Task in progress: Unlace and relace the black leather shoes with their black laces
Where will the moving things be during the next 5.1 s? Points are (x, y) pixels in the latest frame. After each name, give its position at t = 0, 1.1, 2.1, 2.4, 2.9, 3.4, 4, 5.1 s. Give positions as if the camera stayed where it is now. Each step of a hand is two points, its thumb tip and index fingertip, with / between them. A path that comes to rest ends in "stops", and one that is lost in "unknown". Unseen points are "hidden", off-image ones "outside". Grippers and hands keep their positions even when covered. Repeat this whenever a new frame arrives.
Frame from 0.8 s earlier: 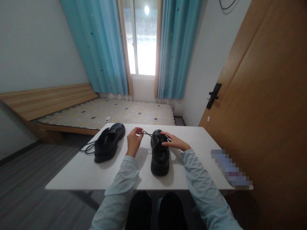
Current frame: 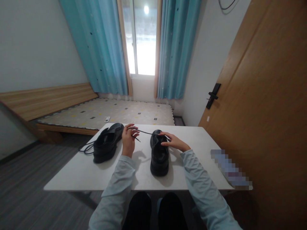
black shoelace: (142, 132) (170, 132) (176, 134) (177, 134) (154, 138) (153, 137) (150, 132) (151, 138)
left hand: (133, 128)/(133, 126) (151, 135)/(152, 134) (151, 138)/(152, 137) (151, 137)/(152, 137) (151, 137)/(151, 137) (151, 135)/(151, 136) (145, 130)/(145, 130) (152, 138)/(152, 138)
right hand: (161, 144)/(158, 135) (176, 127)/(177, 124) (188, 123)/(192, 123) (186, 123)/(188, 122) (159, 140)/(159, 131) (157, 143)/(157, 132) stops

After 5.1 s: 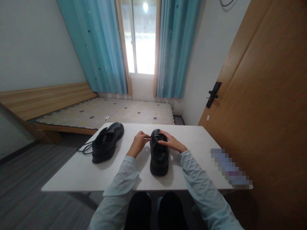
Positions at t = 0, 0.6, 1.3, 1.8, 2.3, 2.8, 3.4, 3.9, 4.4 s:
black shoelace: (151, 138) (145, 129) (143, 138) (143, 136) (138, 134) (131, 129) (126, 131) (128, 136) (131, 140)
left hand: (152, 138)/(152, 137) (142, 128)/(143, 132) (143, 129)/(143, 132) (145, 137)/(144, 136) (140, 134)/(138, 134) (132, 128)/(130, 129) (122, 128)/(121, 128) (131, 139)/(127, 136) (140, 137)/(134, 130)

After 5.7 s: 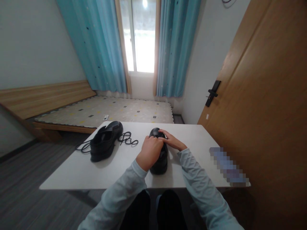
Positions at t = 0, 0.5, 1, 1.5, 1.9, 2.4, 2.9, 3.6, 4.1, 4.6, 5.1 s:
left hand: (159, 148)/(160, 148) (163, 147)/(162, 149) (164, 148)/(163, 150) (162, 150)/(161, 151) (161, 151)/(161, 152) (161, 146)/(161, 148) (161, 145)/(163, 148) (158, 150)/(162, 147) (161, 148)/(161, 148) (159, 147)/(160, 149) (160, 137)/(159, 137)

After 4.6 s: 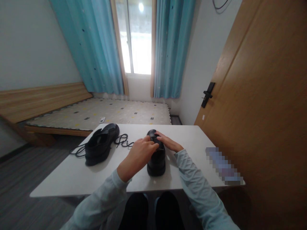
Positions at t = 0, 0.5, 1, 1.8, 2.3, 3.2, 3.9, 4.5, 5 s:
black leather shoe: (156, 155) (157, 158) (156, 156) (155, 154) (155, 154) (154, 150) (153, 148) (133, 136) (120, 141)
gray insole: (157, 147) (157, 143) (152, 126) (125, 129) (121, 142) (119, 144) stops
left hand: (154, 149)/(155, 151) (154, 139)/(153, 139) (141, 109)/(140, 108) (123, 131)/(124, 127) (115, 156)/(119, 153) (163, 165)/(163, 149) (157, 163)/(159, 153) (135, 149)/(138, 143) (122, 151)/(124, 146)

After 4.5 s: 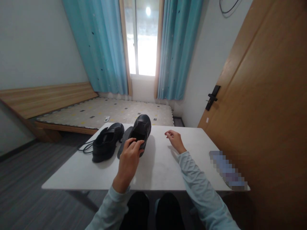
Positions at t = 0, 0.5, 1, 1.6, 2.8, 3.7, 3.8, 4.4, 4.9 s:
black leather shoe: (140, 135) (127, 139) (127, 140) (128, 142) (128, 142) (130, 139) (131, 139) (149, 143) (161, 148)
left hand: (141, 148)/(144, 142) (128, 149)/(131, 144) (128, 151)/(131, 143) (153, 152)/(155, 149) (151, 149)/(153, 148) (132, 147)/(136, 141) (133, 146)/(137, 141) (152, 151)/(157, 147) (167, 157)/(172, 153)
right hand: (167, 133)/(165, 135) (166, 134)/(164, 136) (165, 135)/(164, 137) (165, 135)/(163, 137) (163, 143)/(162, 144) (163, 143)/(162, 144) (163, 143)/(161, 144) (162, 138)/(162, 140) (166, 132)/(167, 137)

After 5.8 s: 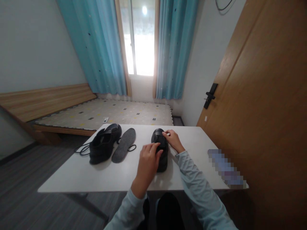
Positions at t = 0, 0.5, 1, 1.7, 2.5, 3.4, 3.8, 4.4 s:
black leather shoe: (161, 150) (159, 151) (159, 151) (163, 152) (167, 153) (163, 152) stops
gray insole: (124, 145) (124, 142) (125, 140) (154, 140) (159, 150) (156, 162) (157, 169) (153, 170)
left hand: (161, 151)/(160, 145) (133, 146)/(134, 141) (128, 144)/(130, 140) (161, 149)/(162, 145) (156, 130)/(160, 124) (147, 134)/(149, 134) (152, 140)/(155, 140) (156, 140)/(158, 140)
right hand: (163, 133)/(163, 135) (163, 133)/(163, 135) (163, 133)/(163, 135) (165, 129)/(162, 128) (162, 135)/(161, 128) (159, 143)/(159, 140) (159, 147)/(160, 141) (160, 142)/(159, 141)

